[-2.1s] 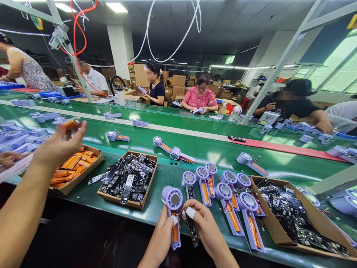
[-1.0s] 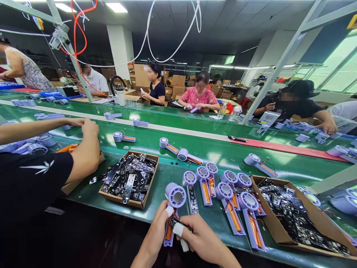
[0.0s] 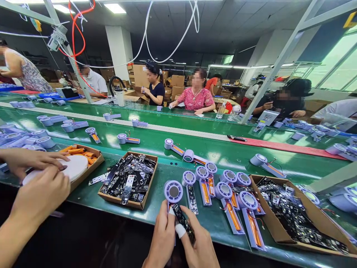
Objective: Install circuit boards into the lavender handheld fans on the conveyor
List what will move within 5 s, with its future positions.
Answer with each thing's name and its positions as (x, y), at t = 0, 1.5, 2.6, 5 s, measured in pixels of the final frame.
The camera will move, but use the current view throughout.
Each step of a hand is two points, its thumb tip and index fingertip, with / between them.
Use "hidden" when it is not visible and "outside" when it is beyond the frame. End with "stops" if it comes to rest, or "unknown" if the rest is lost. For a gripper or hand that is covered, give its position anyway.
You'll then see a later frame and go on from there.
lavender handheld fan: (173, 203) (170, 200) (172, 196) (171, 189)
black circuit board: (184, 222) (175, 219) (175, 207) (170, 200)
left hand: (172, 208)/(170, 199) (172, 204)/(173, 199) (177, 219)/(176, 204) (173, 211)/(174, 194)
right hand: (181, 225)/(181, 207) (179, 237)/(178, 204) (189, 214)/(190, 197) (189, 208)/(189, 191)

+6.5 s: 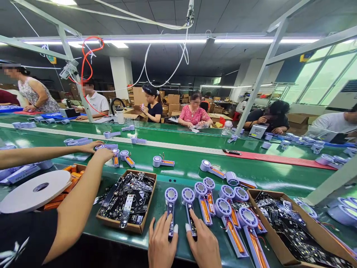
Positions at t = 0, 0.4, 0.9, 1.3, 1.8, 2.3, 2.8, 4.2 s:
left hand: (171, 228)/(172, 215) (170, 229)/(171, 212) (171, 232)/(171, 219) (170, 233)/(173, 221) (171, 235)/(173, 222) (171, 232)/(173, 220) (170, 233)/(171, 218) (180, 229)/(173, 218)
right hand: (191, 228)/(190, 209) (191, 228)/(190, 210) (191, 232)/(192, 213) (192, 234)/(196, 214) (192, 234)/(196, 214) (191, 235)/(196, 215) (191, 235)/(195, 215) (178, 245)/(174, 231)

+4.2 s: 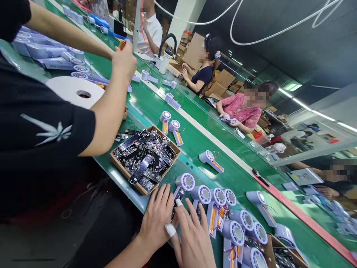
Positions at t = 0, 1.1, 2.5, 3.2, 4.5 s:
left hand: (177, 210)/(174, 195) (178, 208)/(174, 195) (175, 209)/(174, 196) (177, 207)/(174, 195) (169, 206)/(173, 194)
right hand: (172, 225)/(173, 210) (178, 222)/(175, 220) (181, 216)/(177, 210) (178, 221)/(173, 219) (173, 220)/(169, 211)

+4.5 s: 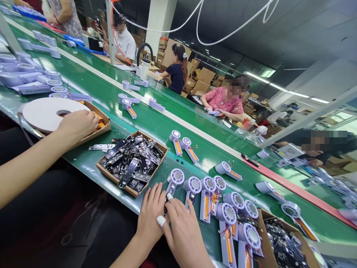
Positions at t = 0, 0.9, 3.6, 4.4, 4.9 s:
lavender handheld fan: (173, 185) (178, 185) (312, 189) stops
black circuit board: (170, 193) (177, 197) (312, 195) stops
lavender handheld fan with circuit board: (192, 191) (191, 183) (318, 185) stops
lavender handheld fan: (176, 142) (176, 142) (187, 170) (186, 207) (183, 201)
lavender handheld fan: (190, 150) (190, 150) (199, 171) (208, 190) (217, 210)
left hand: (163, 204)/(166, 192) (168, 216)/(174, 199) (139, 169)/(149, 164) (136, 162)/(138, 151) (169, 207)/(170, 200)
right hand: (167, 216)/(162, 209) (176, 197)/(180, 192) (181, 175)/(182, 177) unknown

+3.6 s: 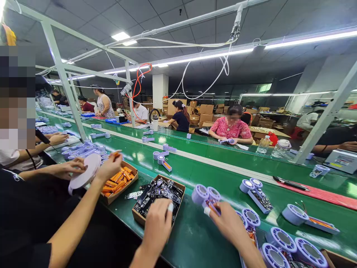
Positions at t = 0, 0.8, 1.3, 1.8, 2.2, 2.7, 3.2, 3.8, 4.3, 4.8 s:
lavender handheld fan: (205, 203) (215, 244) (214, 240) (214, 246) (209, 249) (208, 252) stops
lavender handheld fan: (216, 201) (223, 220) (230, 236) (230, 241) stops
black circuit board: hidden hidden (198, 248) (211, 247) (187, 241) (189, 241) (190, 248) (194, 249) (196, 245) (193, 245)
left hand: (167, 209)/(174, 203) (163, 201)/(163, 192) (204, 252)/(203, 244) (211, 250)/(221, 250) (202, 238)/(202, 245) (204, 241)/(202, 249) (196, 250)/(198, 247) (196, 254)/(203, 260) (196, 249)/(202, 260) (194, 249)/(201, 248)

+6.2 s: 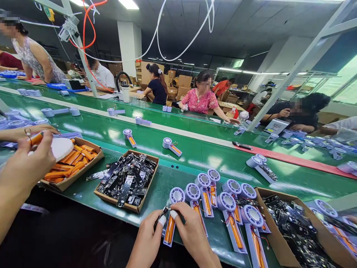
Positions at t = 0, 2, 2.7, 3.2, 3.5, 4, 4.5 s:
black circuit board: (162, 214) (162, 210) (162, 212) (168, 218) (168, 217) (168, 210) (175, 223)
left hand: (166, 217)/(171, 211) (161, 215)/(164, 200) (161, 218)/(164, 208) (160, 225)/(168, 209) (162, 225)/(170, 210) (162, 216)/(172, 208) (173, 229)/(171, 215)
right hand: (177, 213)/(169, 211) (182, 220)/(171, 216) (173, 212)/(170, 209) (179, 212)/(172, 213) (178, 211)/(172, 211) (174, 209)/(168, 211) (174, 209)/(169, 203)

